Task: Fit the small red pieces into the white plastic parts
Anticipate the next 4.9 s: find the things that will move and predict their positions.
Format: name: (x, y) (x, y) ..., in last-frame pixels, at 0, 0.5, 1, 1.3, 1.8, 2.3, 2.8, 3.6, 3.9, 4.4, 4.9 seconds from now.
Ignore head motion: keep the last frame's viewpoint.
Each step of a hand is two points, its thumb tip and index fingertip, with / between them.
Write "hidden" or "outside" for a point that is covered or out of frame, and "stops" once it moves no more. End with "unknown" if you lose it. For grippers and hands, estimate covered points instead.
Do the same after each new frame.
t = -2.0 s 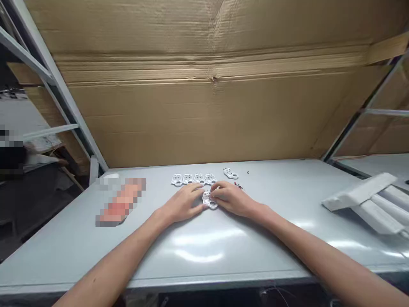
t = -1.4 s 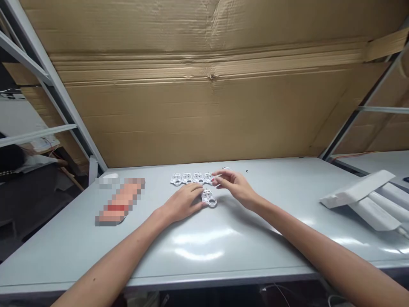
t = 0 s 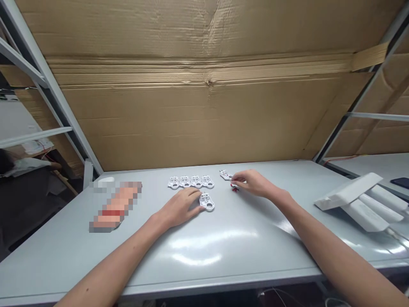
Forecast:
white plastic part: (207, 202) (206, 202) (214, 202) (220, 191) (219, 183) stops
white plastic part: (225, 175) (225, 175) (225, 175) (225, 175) (225, 175) (225, 175) (225, 175) (230, 178) (230, 178) (206, 201) (204, 201)
left hand: (204, 207)/(205, 199) (203, 207)/(202, 193) (195, 198)/(194, 188) (195, 199)/(194, 188) (195, 199)/(192, 187) (194, 198)/(192, 187) (194, 199)/(193, 187) (204, 206)/(208, 205) (204, 206)/(207, 205) (198, 203)/(200, 191) (203, 207)/(203, 192)
right hand: (231, 184)/(233, 189) (225, 184)/(223, 189) (214, 207)/(206, 203) (219, 195)/(214, 195) (219, 196)/(215, 193) (209, 201)/(210, 185) (216, 187)/(212, 179) (227, 181)/(224, 169) (227, 179)/(224, 168) (209, 206)/(201, 190) (210, 197)/(207, 197)

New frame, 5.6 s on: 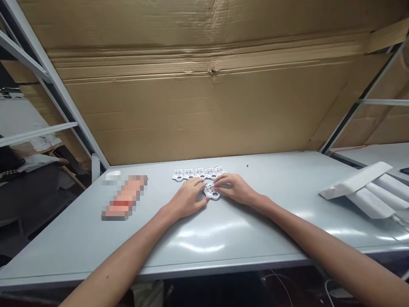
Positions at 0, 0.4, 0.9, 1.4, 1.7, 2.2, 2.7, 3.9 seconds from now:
white plastic part: (212, 191) (211, 192) (212, 193) (211, 193) (211, 193) (212, 192) (232, 168) (227, 167)
left hand: (207, 197)/(209, 188) (211, 199)/(211, 189) (210, 198)/(210, 189) (209, 198)/(210, 188) (209, 198)/(210, 189) (209, 198)/(210, 192) (195, 189)/(191, 180) (195, 186)/(190, 174)
right hand: (215, 188)/(212, 191) (213, 187)/(211, 194) (237, 161)/(236, 158) (235, 165)/(231, 162) (236, 172)/(229, 172) (219, 197)/(208, 185) (229, 173)/(225, 162) (218, 182)/(216, 173)

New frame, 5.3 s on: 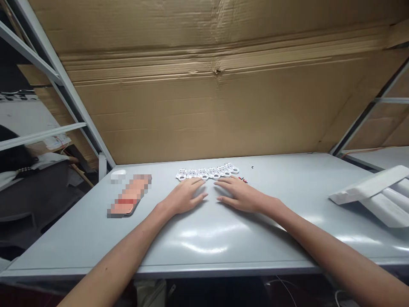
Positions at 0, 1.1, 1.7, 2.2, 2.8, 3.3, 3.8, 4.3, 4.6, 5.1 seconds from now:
white plastic part: (182, 174) (182, 174) (182, 175) (180, 176) (204, 189) (209, 196) (209, 195) (209, 195) (208, 193) (208, 191)
small red piece: hidden hidden hidden hidden hidden hidden (233, 166) (225, 170) (221, 177) (221, 177)
left hand: (207, 195)/(209, 184) (209, 202)/(209, 195) (186, 176)/(189, 172) (184, 179)/(181, 171) (211, 197)/(203, 184) (214, 206)/(212, 189) (213, 204)/(212, 188) (212, 204)/(213, 188) (211, 203)/(211, 185) (210, 200)/(209, 184)
right hand: (217, 200)/(211, 186) (217, 204)/(211, 188) (218, 203)/(213, 189) (225, 189)/(220, 183) (241, 180)/(240, 183) (241, 179)/(239, 181) (233, 168)/(233, 170) (225, 173)/(223, 173) (226, 176)/(224, 174) (222, 177)/(220, 177)

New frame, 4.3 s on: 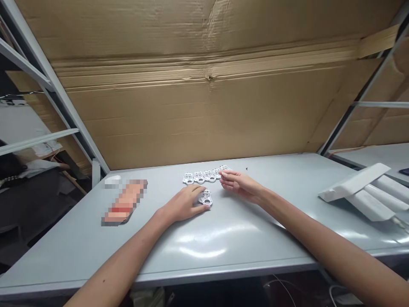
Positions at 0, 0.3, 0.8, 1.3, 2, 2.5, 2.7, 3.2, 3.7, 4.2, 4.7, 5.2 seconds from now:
white plastic part: (205, 198) (204, 196) (204, 194) (209, 196) (208, 195) (207, 195) (203, 196) (175, 182) (179, 179) stops
white plastic part: (189, 178) (189, 178) (189, 178) (189, 178) (189, 178) (189, 178) (189, 178) (189, 178) (189, 178) (191, 181) (192, 189) (196, 193)
small red piece: (220, 173) (217, 180) (217, 180) (212, 188) (209, 190) hidden hidden hidden hidden hidden hidden hidden
small red piece: hidden hidden hidden hidden hidden hidden hidden hidden hidden hidden (235, 174) (220, 176)
left hand: (209, 207)/(209, 191) (208, 206)/(207, 188) (207, 203)/(205, 187) (210, 201)/(209, 190) (209, 200)/(209, 190) (214, 205)/(210, 194) (208, 202)/(205, 195) (176, 187)/(175, 179) (181, 182)/(178, 172) (194, 188)/(196, 188) (197, 191)/(198, 185) (201, 199)/(201, 191)
right hand: (221, 176)/(219, 175) (222, 179)/(220, 177) (218, 180)/(215, 180) (214, 189)/(212, 191) (219, 196)/(209, 198) (218, 200)/(206, 199) (216, 201)/(202, 199) (215, 199)/(209, 198) (216, 196)/(209, 195) (238, 179)/(240, 184) (235, 176)/(236, 180) (222, 175)/(220, 174)

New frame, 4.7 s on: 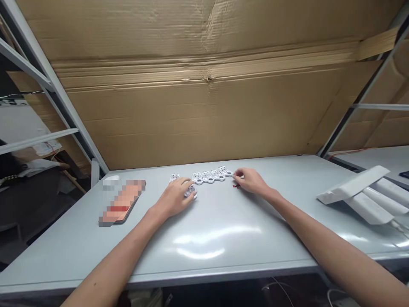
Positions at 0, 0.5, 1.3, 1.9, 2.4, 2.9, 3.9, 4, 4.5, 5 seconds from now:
white plastic part: (190, 190) (194, 194) (196, 192) (200, 195) (201, 196) (202, 196) (206, 199) (207, 199) (205, 198) (202, 200)
small red piece: (234, 176) (219, 177) (216, 181) (216, 180) (215, 181) (215, 181) (208, 194) (207, 195) hidden hidden
left hand: (195, 192)/(196, 186) (199, 200)/(199, 192) (196, 200)/(199, 188) (198, 201)/(203, 191) (200, 204)/(202, 189) (203, 201)/(203, 190) (205, 205)/(207, 193) stops
right hand: (234, 177)/(235, 181) (220, 176)/(218, 176) (217, 183)/(217, 181) (217, 182)/(215, 182) (217, 181)/(215, 183) (215, 182)/(213, 185) (210, 198)/(205, 201) (210, 199)/(205, 202) (209, 201)/(202, 204) (210, 203)/(201, 204)

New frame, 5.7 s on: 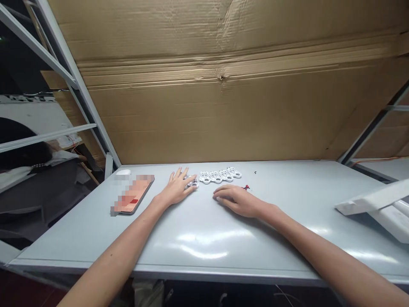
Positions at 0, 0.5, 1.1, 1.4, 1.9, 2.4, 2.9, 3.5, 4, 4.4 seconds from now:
white plastic part: (205, 177) (205, 177) (205, 177) (205, 177) (205, 177) (205, 177) (206, 181) (216, 196) stops
small red piece: hidden hidden hidden (239, 177) (234, 174) (229, 176) (226, 177) (224, 179) (224, 180) (220, 187)
left hand: (197, 187)/(197, 177) (200, 193)/(200, 185) (198, 189)/(198, 181) (198, 190)/(198, 181) (199, 191)/(200, 183) (207, 196)/(206, 181) (210, 205)/(213, 189) (216, 205)/(221, 196) (216, 201)/(217, 191) (216, 202)/(217, 192)
right hand: (219, 200)/(210, 204) (247, 176)/(244, 179) (243, 187)/(243, 189) (240, 182)/(240, 185) (231, 172)/(234, 180) (228, 175)/(227, 180) (226, 175)/(224, 180) (226, 179)/(223, 181) (225, 181)/(222, 182) (222, 188)/(218, 190)

